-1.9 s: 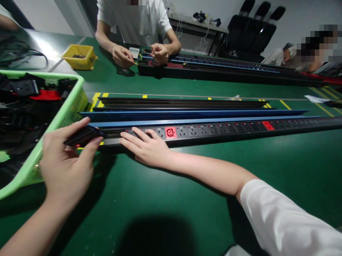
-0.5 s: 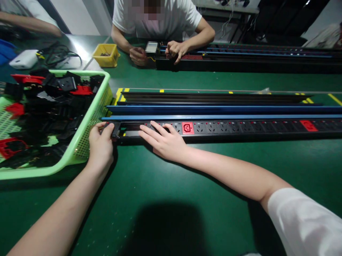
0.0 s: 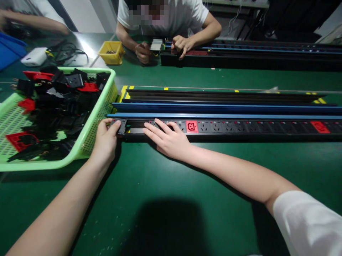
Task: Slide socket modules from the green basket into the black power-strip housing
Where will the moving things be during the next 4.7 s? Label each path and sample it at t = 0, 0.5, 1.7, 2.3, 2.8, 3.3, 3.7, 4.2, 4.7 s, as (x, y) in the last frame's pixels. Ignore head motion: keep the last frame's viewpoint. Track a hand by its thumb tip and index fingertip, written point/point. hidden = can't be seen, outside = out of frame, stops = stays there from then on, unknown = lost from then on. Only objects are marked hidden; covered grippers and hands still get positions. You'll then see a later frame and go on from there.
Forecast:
black socket module: (121, 128) hidden (140, 128) (140, 128) (144, 129) stops
right hand: (157, 140)/(143, 131) (158, 141)/(142, 130) (159, 139)/(148, 125) (158, 138)/(148, 125) (158, 139)/(150, 124) (158, 141)/(142, 127) stops

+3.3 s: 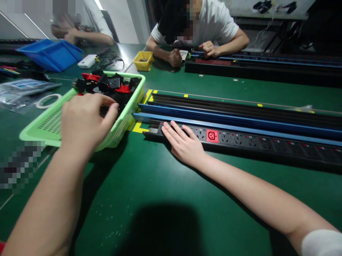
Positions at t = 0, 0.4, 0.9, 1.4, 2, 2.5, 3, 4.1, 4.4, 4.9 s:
black socket module: hidden hidden hidden hidden (83, 94) (133, 117) (140, 124) stops
left hand: (117, 109)/(113, 106) (105, 117)/(98, 112) (114, 127)/(108, 118) (111, 128)/(107, 117) (85, 97)/(75, 88) (130, 114)/(134, 113) (139, 120)/(140, 120) stops

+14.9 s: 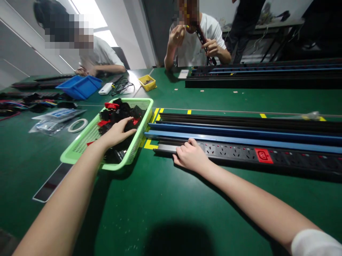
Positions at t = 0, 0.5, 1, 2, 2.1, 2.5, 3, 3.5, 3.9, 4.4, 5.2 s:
black socket module: hidden hidden hidden hidden hidden hidden (128, 120) (136, 130) (142, 138) (151, 148) (150, 144)
left hand: (136, 129)/(134, 117) (131, 118)/(125, 113) (132, 126)/(119, 120) (134, 126)/(125, 120) (134, 126)/(125, 120) (131, 128)/(128, 121) (130, 125)/(131, 117) (159, 150)/(164, 147) (158, 150)/(160, 143) (155, 147)/(155, 143) (147, 141)/(146, 140)

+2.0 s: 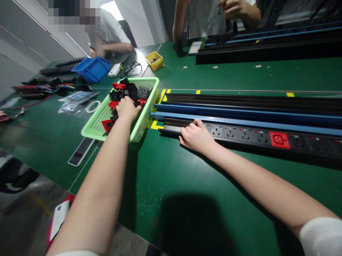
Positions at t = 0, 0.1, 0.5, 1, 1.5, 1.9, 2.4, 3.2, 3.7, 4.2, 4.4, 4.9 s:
black socket module: hidden hidden hidden (134, 100) (142, 110) (148, 118) (156, 128) (155, 124) (153, 129) (153, 128) (155, 123) (156, 123)
left hand: (140, 107)/(132, 101) (141, 107)/(132, 100) (138, 109)/(135, 102) (137, 105)/(137, 97) (163, 129)/(168, 127) (163, 130)/(165, 123) (160, 127)/(160, 123) (152, 121)/(151, 120) (149, 125)/(150, 124) (151, 124)/(152, 121) (154, 121)/(153, 115) (156, 123)/(153, 116)

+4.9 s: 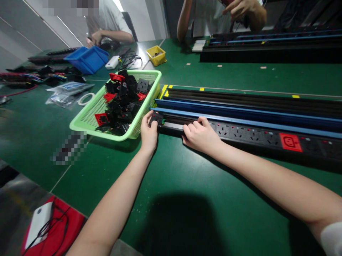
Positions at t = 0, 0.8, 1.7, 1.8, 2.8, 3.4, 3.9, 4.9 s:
black socket module: (156, 119) (156, 119) (165, 121) (167, 121) (187, 125) (194, 127) stops
left hand: (156, 119)/(154, 112) (157, 117)/(154, 112) (162, 118)/(161, 118) (163, 119)/(163, 124) (181, 135)/(181, 125) (184, 138)/(187, 127) (183, 136)/(185, 128) (182, 134)/(184, 127)
right hand: (185, 133)/(188, 133) (185, 133)/(187, 133) (190, 135)/(191, 118) (190, 134)/(191, 118) (191, 135)/(190, 118) (190, 135)/(187, 117) (191, 134)/(185, 114) (190, 134)/(187, 118)

